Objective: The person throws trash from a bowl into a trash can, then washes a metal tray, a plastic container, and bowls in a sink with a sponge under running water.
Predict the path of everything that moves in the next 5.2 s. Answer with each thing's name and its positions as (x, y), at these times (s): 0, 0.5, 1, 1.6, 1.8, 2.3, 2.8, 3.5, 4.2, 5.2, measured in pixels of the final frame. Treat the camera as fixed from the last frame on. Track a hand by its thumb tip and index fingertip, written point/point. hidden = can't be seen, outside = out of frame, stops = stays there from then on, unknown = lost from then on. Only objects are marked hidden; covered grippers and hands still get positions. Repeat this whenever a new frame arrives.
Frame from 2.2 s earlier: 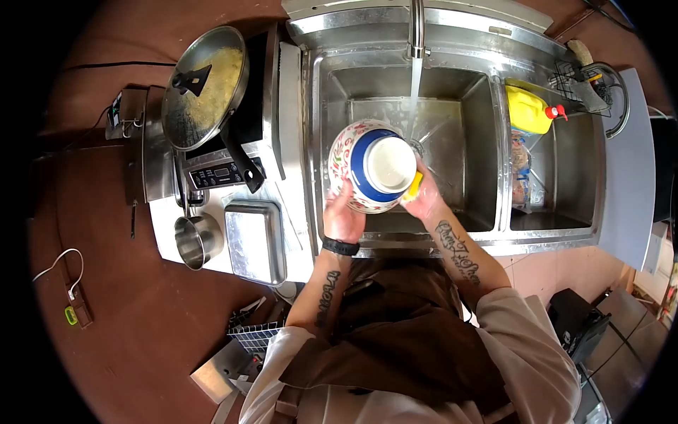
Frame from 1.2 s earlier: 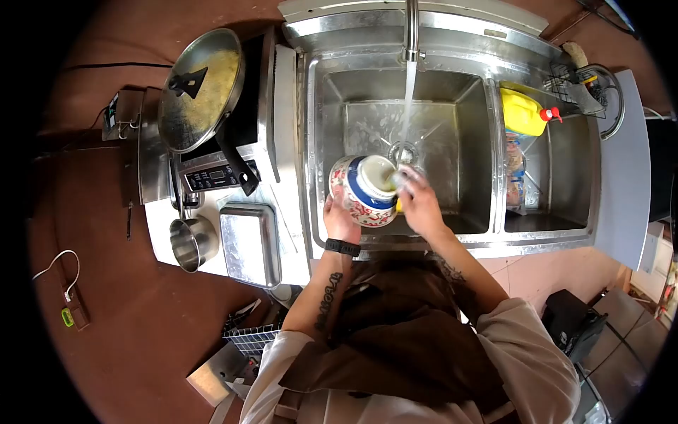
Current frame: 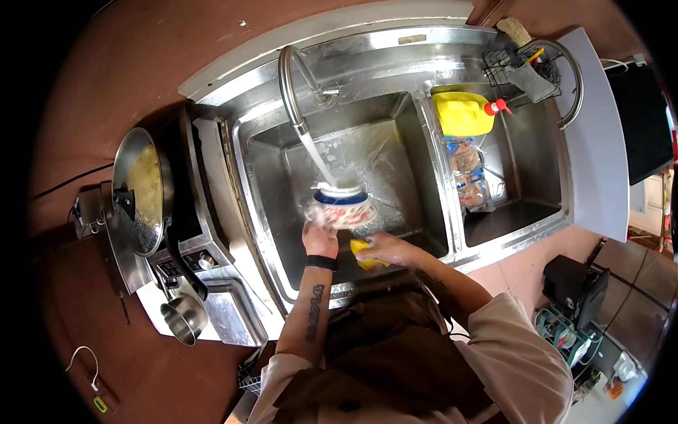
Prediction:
white bowl with blue band and red pattern: (340, 207) (347, 179) (342, 174) (327, 200) (328, 201) (333, 177) (333, 211) (348, 190) (345, 216) (333, 201)
yellow sponge: (366, 253) (492, 51) (474, 53) (501, 72) stops
left hand: (316, 211)/(320, 205) (340, 172)/(343, 176) (333, 170)/(335, 173) (322, 183)/(321, 175) (319, 184)/(318, 176) (337, 189)/(333, 177) (320, 225)/(303, 207) (333, 217)/(331, 212) (328, 229)/(324, 226) (328, 230)/(326, 225)
right hand: (361, 245)/(361, 242) (485, 58)/(497, 45) (470, 56)/(481, 40) (311, 146)/(308, 153) (308, 153)/(307, 160) (327, 174)/(340, 159) (359, 199)/(354, 192) (372, 188)/(370, 179) (365, 206)/(363, 194) (361, 207)/(361, 196)

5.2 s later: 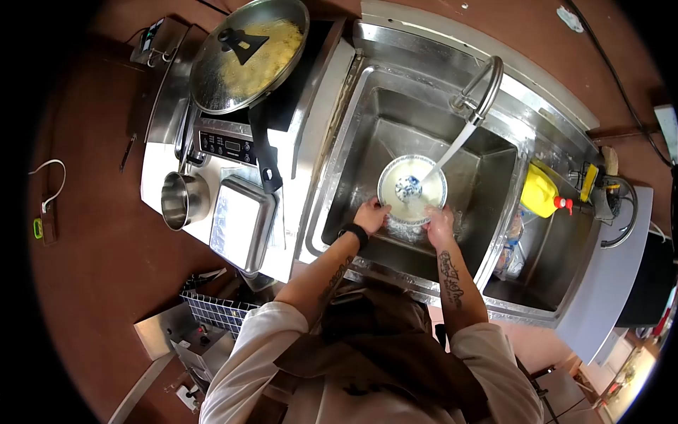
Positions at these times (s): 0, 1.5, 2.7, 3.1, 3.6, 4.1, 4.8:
white bowl with blue band and red pattern: (411, 189) (412, 156) (450, 180) (447, 179) (445, 176) (443, 174) (431, 174)
left hand: (394, 209)/(391, 204) (379, 151)/(387, 142) (443, 235)/(459, 230) (441, 236)/(457, 229) (437, 234)/(450, 224) (437, 158)/(437, 153) (393, 163)/(404, 160)
right hand: (428, 209)/(432, 201) (430, 163)/(441, 138) (414, 243)/(436, 206) (420, 241)/(440, 202) (384, 173)/(388, 191) (430, 158)/(428, 148) (424, 186)/(436, 162)

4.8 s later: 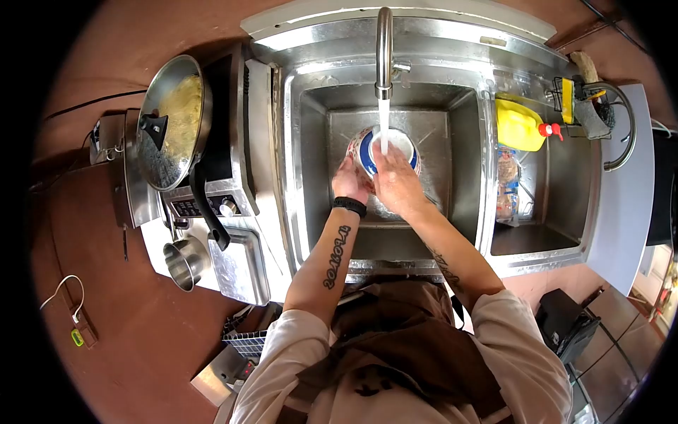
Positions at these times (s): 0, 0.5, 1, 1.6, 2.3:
white bowl with blue band and red pattern: (385, 156) (382, 159) (376, 179) (355, 208) (419, 270)
left hand: (346, 159)/(357, 151) (400, 187)/(406, 170) (359, 199)/(345, 171) (366, 228)/(362, 204) (349, 375)/(329, 370)
right hand: (378, 173)/(379, 145) (403, 160)/(404, 162) (394, 177)/(389, 175) (412, 104)/(404, 118) (378, 271)/(382, 254)

